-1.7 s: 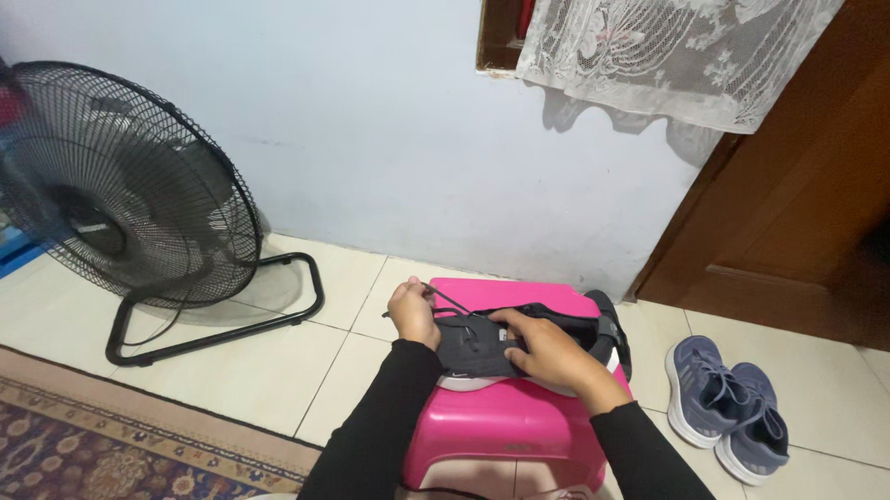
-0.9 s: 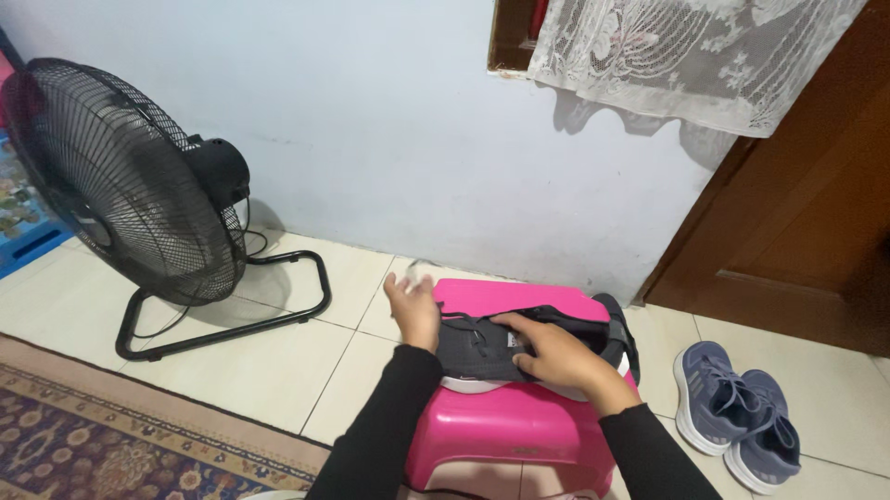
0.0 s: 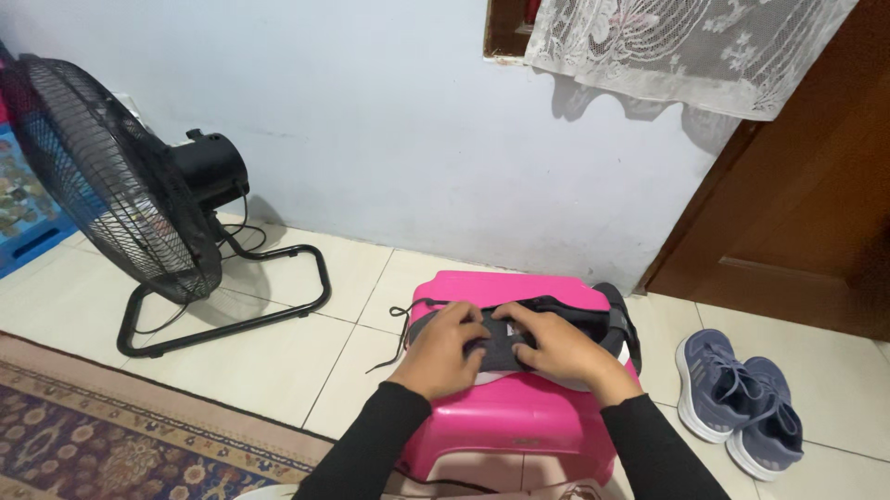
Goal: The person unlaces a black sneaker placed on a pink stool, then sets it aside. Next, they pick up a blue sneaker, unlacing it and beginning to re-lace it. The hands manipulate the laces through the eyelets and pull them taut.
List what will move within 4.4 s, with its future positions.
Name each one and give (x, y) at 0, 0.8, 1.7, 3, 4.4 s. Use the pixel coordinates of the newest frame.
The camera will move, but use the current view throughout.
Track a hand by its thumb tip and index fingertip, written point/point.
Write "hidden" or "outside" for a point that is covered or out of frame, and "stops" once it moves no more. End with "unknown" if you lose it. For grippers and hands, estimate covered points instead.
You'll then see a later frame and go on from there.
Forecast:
black shoelace: (410, 317) (449, 321) (431, 312) (462, 355) (443, 373)
left hand: (481, 351)/(484, 336) (425, 317)/(405, 345) (485, 353)/(475, 337) (423, 340)/(420, 352) (462, 355)/(452, 368)

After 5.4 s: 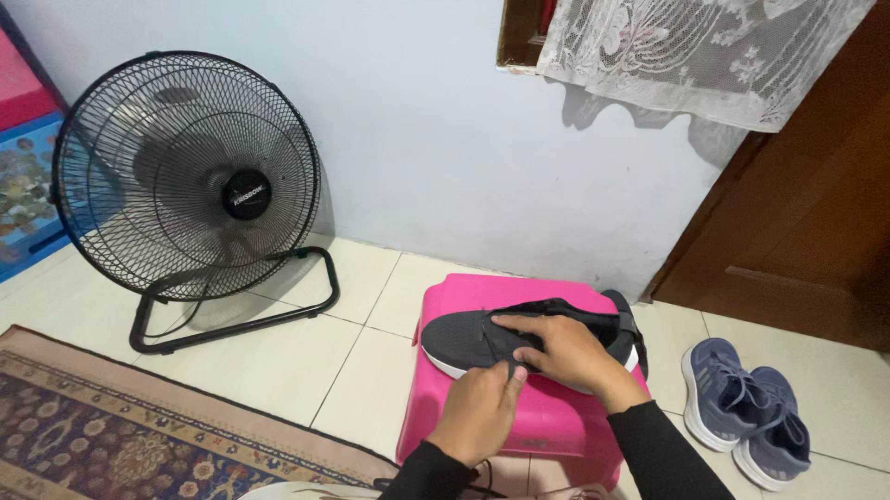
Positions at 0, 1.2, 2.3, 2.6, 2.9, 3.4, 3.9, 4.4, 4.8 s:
black sneaker with white sole: (520, 342) (590, 384) (590, 384) (590, 384) (590, 384) (590, 384) (590, 384) (590, 384) (549, 358)
black shoelace: (498, 361) (633, 359) (670, 263) (576, 243) (605, 318) (655, 268) (650, 297) (610, 264) hidden
left hand: (524, 374)/(510, 391) (494, 255)/(467, 257) (644, 301)/(635, 319) (549, 220)/(559, 241) (653, 264)/(630, 273) (555, 270)/(563, 281) (614, 337)/(625, 342) (603, 302)/(611, 287) (516, 313)/(519, 311)
right hand: (519, 357)/(495, 319) (702, 274)/(677, 291) (781, 164)/(779, 144) (732, 256)/(731, 243) (631, 311)/(638, 274) (715, 249)/(692, 268) (675, 238)/(658, 260) (618, 270)/(606, 267) (596, 340)/(576, 332)

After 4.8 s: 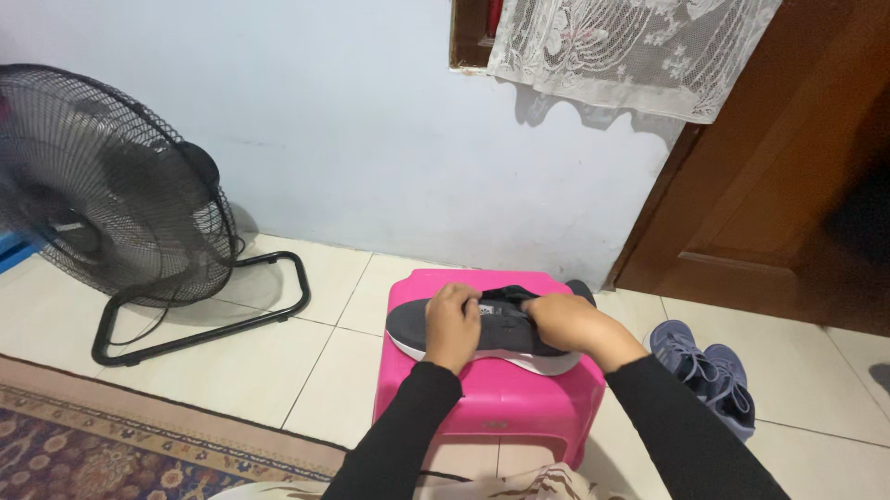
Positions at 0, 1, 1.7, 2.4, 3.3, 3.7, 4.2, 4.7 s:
black sneaker with white sole: (489, 328) (481, 319) (660, 295) (656, 313) (631, 333) stops
blue sneaker with white sole: (727, 390) (727, 390) (727, 390) (727, 390) (739, 387) (737, 342) (530, 263) (481, 315)
blue shoelace: (730, 379) (730, 379) (730, 379) (730, 379) (730, 379) (739, 339) (523, 247) (476, 297)
left hand: (472, 299)/(476, 296) (470, 330)/(451, 294) (515, 309)/(513, 296) (523, 321)/(525, 323) (517, 316)/(518, 318) (500, 319)/(501, 320) (446, 310)/(448, 298) (467, 321)/(437, 286)
right hand: (550, 322)/(532, 315) (551, 358)/(545, 318) (651, 306)/(661, 309) (635, 339)/(639, 339) (725, 424)/(730, 426) (739, 388)/(742, 374) (560, 326)/(565, 311) (539, 355)/(534, 340)

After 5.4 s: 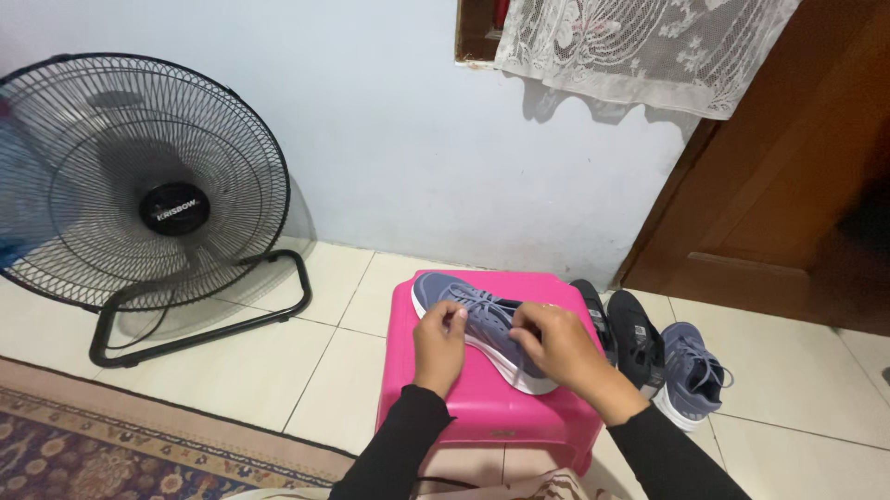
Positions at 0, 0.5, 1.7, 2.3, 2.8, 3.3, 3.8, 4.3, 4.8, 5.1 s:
blue sneaker with white sole: (487, 329) (487, 329) (495, 342) (495, 339) (486, 325) (496, 265) (498, 340) stops
blue shoelace: (478, 307) (496, 304) (488, 324) (488, 312) (477, 301) (502, 265) (518, 326) (503, 311) (514, 312) (515, 315)
left hand: (461, 311)/(462, 310) (447, 297)/(455, 306) (496, 337)/(485, 314) (435, 316)/(447, 331) (486, 311)/(474, 312) (472, 307)/(465, 259) (475, 328)/(465, 325) (484, 282)/(489, 279) (399, 272)/(377, 262) (486, 306)/(484, 285)
right hand: (514, 334)/(520, 327) (546, 293)/(550, 285) (506, 309)/(515, 313) (655, 239)/(654, 243) (523, 316)/(520, 305) (498, 333)/(505, 327) (531, 376)/(548, 393) (515, 331)/(509, 310) (573, 294)/(569, 290) (548, 298)/(547, 295)

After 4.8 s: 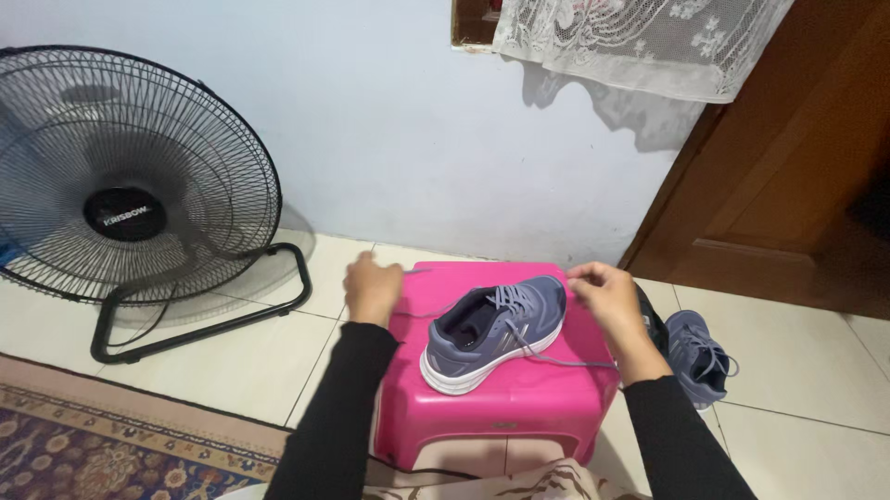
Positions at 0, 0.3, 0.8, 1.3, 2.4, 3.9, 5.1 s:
blue sneaker with white sole: (494, 332) (497, 334) (497, 332) (499, 339) (508, 332) (516, 334) (516, 341)
blue shoelace: (512, 303) (514, 305) (506, 299) (508, 306) (534, 309) (534, 315) (525, 314)
left hand: (394, 265)/(373, 254) (483, 297)/(481, 277) (480, 300)/(473, 284) (479, 305)/(471, 297) (478, 303)/(476, 307) (494, 303)/(485, 295) (501, 302)/(493, 298)
right hand: (572, 284)/(568, 279) (546, 289)/(545, 285) (508, 306)/(513, 307) (519, 313)/(517, 309) (610, 280)/(603, 285) (623, 307)/(632, 295) (529, 309)/(535, 309)

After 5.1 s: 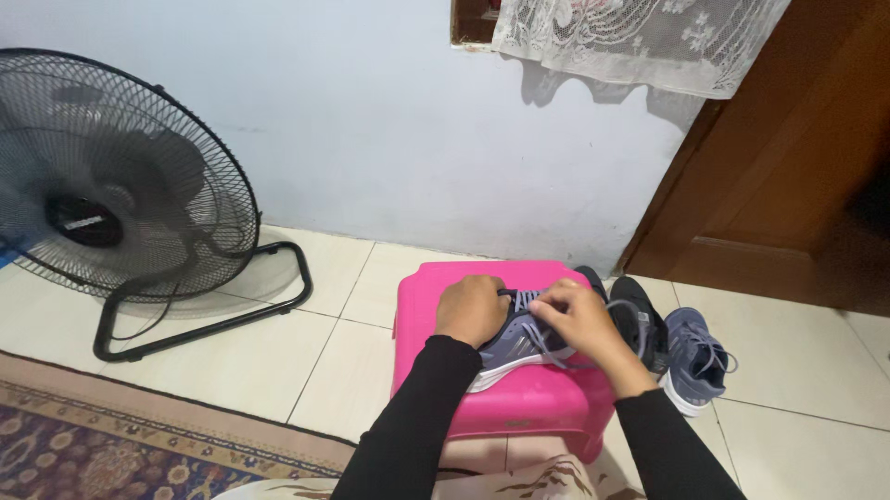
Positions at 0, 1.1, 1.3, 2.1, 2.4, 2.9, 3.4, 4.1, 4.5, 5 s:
left hand: (507, 298)/(498, 295) (506, 298)/(498, 298) (506, 297)/(502, 296) (508, 305)/(507, 300) (508, 306)/(508, 301) (505, 307)/(505, 304) (507, 307)/(506, 301) (508, 308)/(505, 303) (523, 324)/(509, 307) (523, 308)/(520, 290)
right hand: (534, 306)/(539, 306) (520, 302)/(534, 312) (536, 276)/(531, 286) (540, 314)/(519, 296) (560, 273)/(558, 267) (543, 315)/(524, 310) (596, 250)/(597, 249) (579, 273)/(570, 265) (531, 307)/(533, 300) (540, 309)/(537, 306)

